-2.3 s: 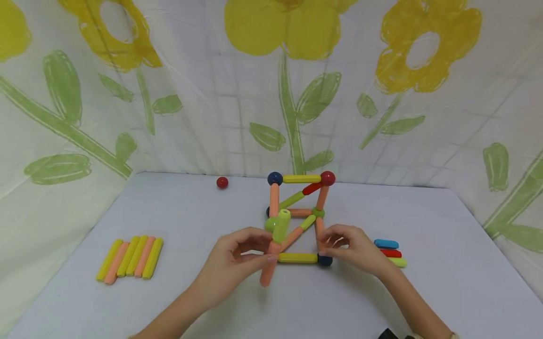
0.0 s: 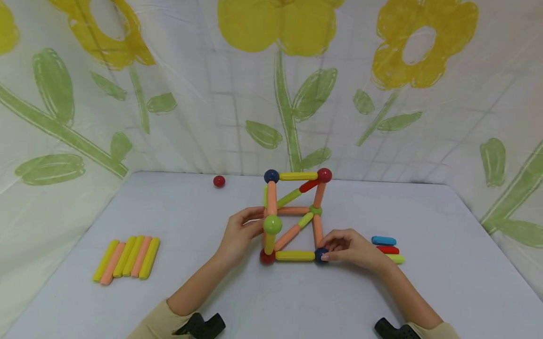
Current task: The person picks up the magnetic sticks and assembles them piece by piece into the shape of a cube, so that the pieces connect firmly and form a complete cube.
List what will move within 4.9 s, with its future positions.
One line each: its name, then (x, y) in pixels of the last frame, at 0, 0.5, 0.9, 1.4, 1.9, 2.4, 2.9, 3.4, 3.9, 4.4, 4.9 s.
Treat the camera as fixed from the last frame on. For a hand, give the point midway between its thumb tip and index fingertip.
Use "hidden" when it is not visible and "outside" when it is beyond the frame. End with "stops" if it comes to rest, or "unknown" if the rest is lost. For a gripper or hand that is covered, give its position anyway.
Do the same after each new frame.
joined peach and lime stick: (266, 216) (269, 218) (266, 213) (264, 207) (274, 194) (291, 192) stops
yellow magnetic stick: (149, 258) (149, 258) (149, 258) (149, 258) (149, 258) (149, 258) (149, 258) (152, 252) (154, 247) (172, 260) (202, 253)
left hand: (264, 214) (265, 215) (255, 234) (243, 234) (246, 209) (259, 198) (240, 209) (188, 231) (155, 242) (179, 255) (208, 244)
right hand: (317, 254) (317, 253) (314, 255) (297, 261) (277, 264) (266, 259) (289, 260) (319, 256) (317, 250) stops

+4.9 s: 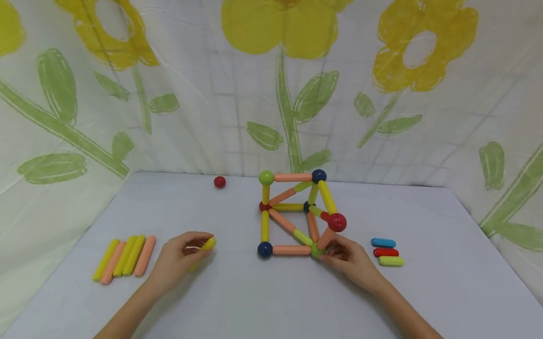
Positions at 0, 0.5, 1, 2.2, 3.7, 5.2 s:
yellow magnetic stick: (203, 253) (253, 235) (265, 233) stops
red magnetic ball: (220, 182) (220, 182) (220, 182) (219, 181) (229, 188) (266, 216)
left hand: (209, 244) (251, 229) (263, 227) (219, 175) (226, 185) (264, 216)

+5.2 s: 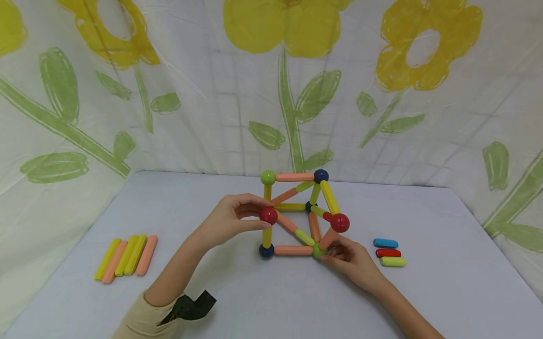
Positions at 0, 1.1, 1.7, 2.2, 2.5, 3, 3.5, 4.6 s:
peach magnetic stick: (147, 255) (147, 255) (147, 255) (161, 251) (164, 255) (189, 246) (224, 210) (261, 196)
left hand: (265, 216) (193, 225) (160, 235) (167, 241) (172, 249) (194, 229) (216, 196) (251, 188)

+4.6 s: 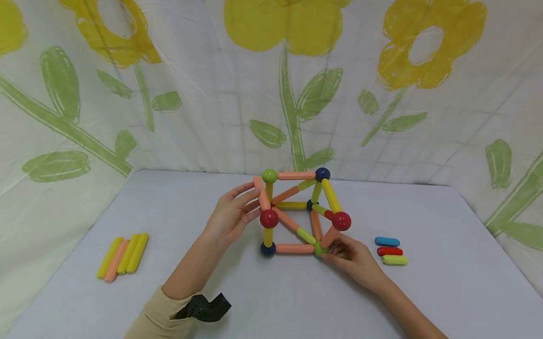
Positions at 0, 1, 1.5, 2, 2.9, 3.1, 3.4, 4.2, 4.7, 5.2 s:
yellow magnetic stick: (109, 258) (109, 258) (109, 258) (109, 258) (113, 256) (116, 256) (118, 256) (152, 246) (207, 257) (245, 266)
short blue magnetic stick: (388, 242) (388, 242) (388, 242) (388, 242) (388, 242) (387, 241) (386, 241) (386, 239) (367, 248) (345, 256)
left hand: (252, 187) (260, 188) (255, 192) (204, 214) (110, 247) (114, 245) (117, 245) (153, 242) (208, 254) (251, 263)
right hand: (321, 251) (321, 252) (321, 252) (334, 245) (391, 242) (389, 242) (388, 242) (387, 241) (368, 248) (344, 257)

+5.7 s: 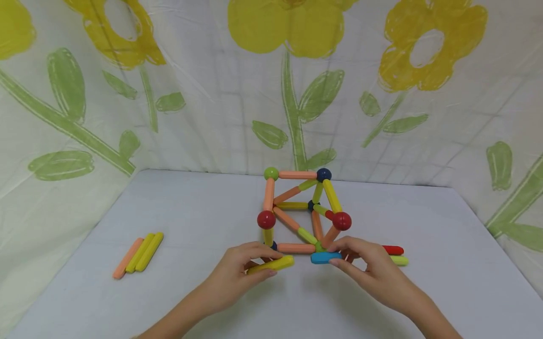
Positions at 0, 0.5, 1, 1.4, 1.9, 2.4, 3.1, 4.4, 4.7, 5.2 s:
yellow magnetic stick: (271, 266) (278, 266) (285, 269) (285, 239) (250, 200) (253, 211) (261, 212) hidden hidden hidden
short blue magnetic stick: (326, 257) (315, 254) (309, 242) (298, 202) (245, 162) (244, 181) (258, 192) hidden hidden hidden
left hand: (278, 266) (284, 265) (292, 260) (286, 229) (246, 191) (247, 201) (257, 205) (265, 191) (263, 193) (262, 232)
right hand: (324, 259) (312, 254) (310, 235) (331, 219) (334, 220) stops

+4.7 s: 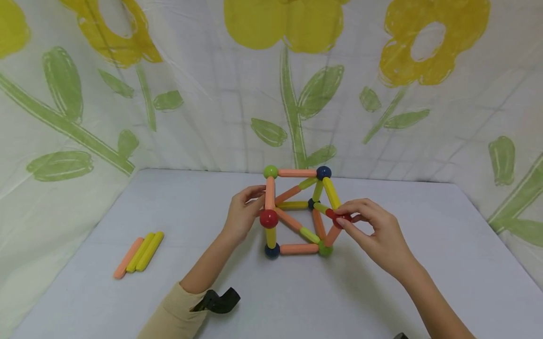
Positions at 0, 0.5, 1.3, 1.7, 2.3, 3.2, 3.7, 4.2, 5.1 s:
peach magnetic stick: (129, 258) (129, 258) (129, 258) (129, 258) (130, 255) (152, 244) (225, 220) (272, 194) (303, 213)
left hand: (263, 191) (262, 230) (263, 237) (209, 231) (129, 248) (154, 235) (223, 213) (269, 195) (298, 216)

